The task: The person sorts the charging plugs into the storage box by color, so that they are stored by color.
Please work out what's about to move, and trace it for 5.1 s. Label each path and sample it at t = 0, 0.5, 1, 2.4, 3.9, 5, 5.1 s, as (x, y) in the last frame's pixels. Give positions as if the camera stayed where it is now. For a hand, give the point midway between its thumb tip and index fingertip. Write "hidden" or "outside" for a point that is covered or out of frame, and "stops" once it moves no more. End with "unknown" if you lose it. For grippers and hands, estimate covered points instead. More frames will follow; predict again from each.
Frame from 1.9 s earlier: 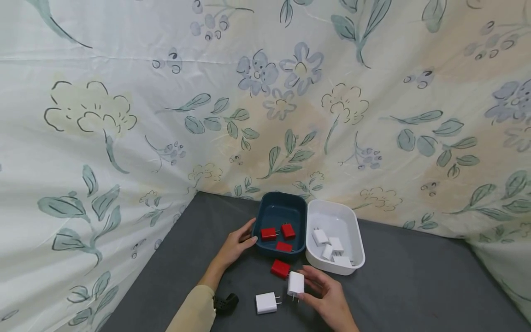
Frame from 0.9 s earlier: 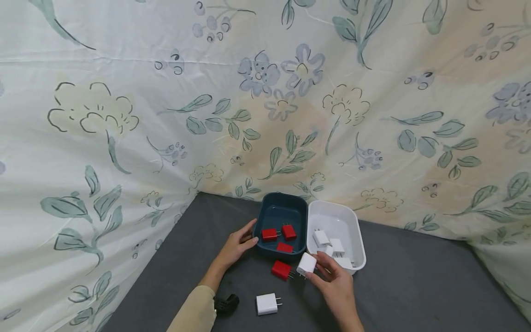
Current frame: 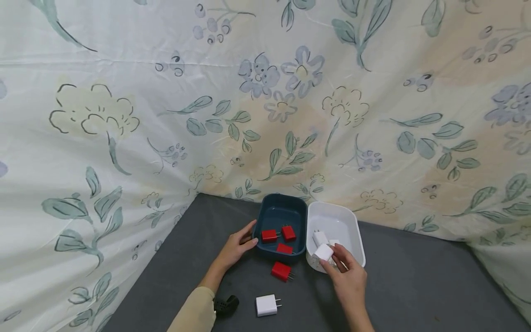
white charging plug: (323, 254) (327, 251) (327, 245) (322, 237) (316, 249) stops
right hand: (330, 253) (333, 250) (333, 245) (327, 237) (329, 236) (328, 242) (327, 242)

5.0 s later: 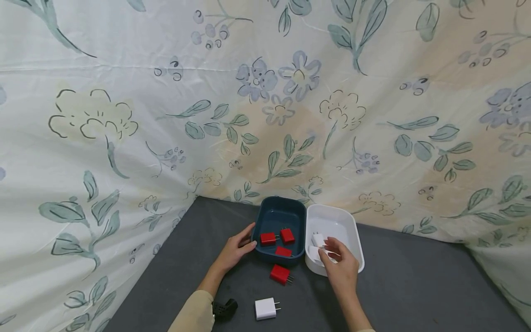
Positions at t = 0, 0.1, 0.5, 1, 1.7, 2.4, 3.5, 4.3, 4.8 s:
right hand: (326, 244) (326, 245) (325, 248) (320, 252) (309, 259) (301, 265) (292, 272) (287, 273) (288, 275)

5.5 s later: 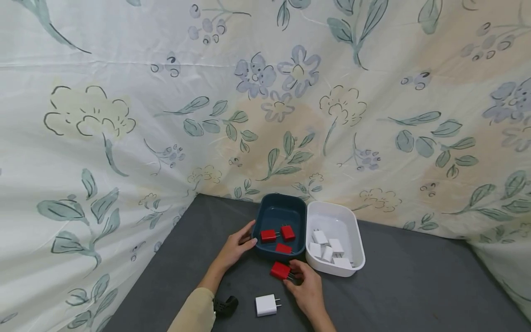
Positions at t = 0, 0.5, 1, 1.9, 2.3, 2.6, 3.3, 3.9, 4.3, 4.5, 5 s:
red charging plug: (280, 270) (281, 271) (282, 271) (278, 269) (276, 267) (276, 266) (276, 261) (281, 253) (283, 247) (284, 243) (290, 234)
right hand: (288, 273) (289, 274) (289, 274) (285, 270) (283, 268) (283, 266) (284, 259) (289, 253) (291, 247) (292, 242) (298, 232)

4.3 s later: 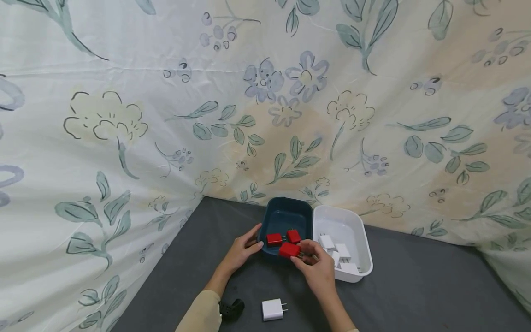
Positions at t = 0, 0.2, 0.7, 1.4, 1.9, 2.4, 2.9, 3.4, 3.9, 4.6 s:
red charging plug: (290, 251) (291, 247) (297, 238) (301, 230) (301, 228) (293, 236) (294, 246) stops
right hand: (298, 251) (299, 246) (305, 236) (308, 227) (305, 226) (300, 226) (302, 227) (298, 231) (284, 250) (275, 275)

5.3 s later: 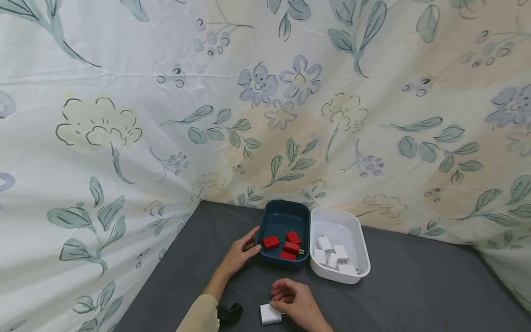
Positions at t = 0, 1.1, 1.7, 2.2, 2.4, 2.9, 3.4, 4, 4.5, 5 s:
white charging plug: (270, 314) (271, 314) (270, 313) (270, 311) (270, 310) (273, 302) (277, 294) (283, 285) (287, 278) (296, 271)
right hand: (272, 297) (273, 304) (274, 304) (275, 302) (276, 302) (278, 296) (282, 288) (289, 281) (294, 276) (305, 269)

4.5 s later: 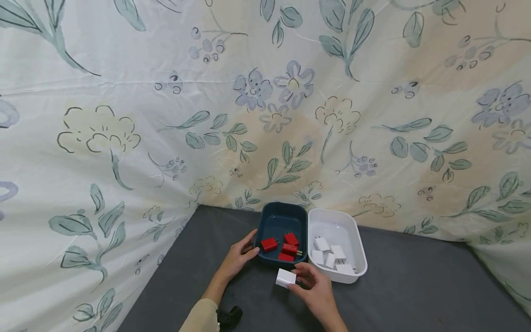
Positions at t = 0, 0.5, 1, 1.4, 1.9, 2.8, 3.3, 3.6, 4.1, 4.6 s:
white charging plug: (285, 279) (295, 272) (306, 264) (308, 261) (316, 256) (330, 247) (338, 245) (344, 244) (347, 242) (351, 241)
right hand: (293, 276) (303, 269) (313, 264) (317, 261) (324, 258) (338, 250) (346, 247) (353, 245) (356, 242) (360, 241)

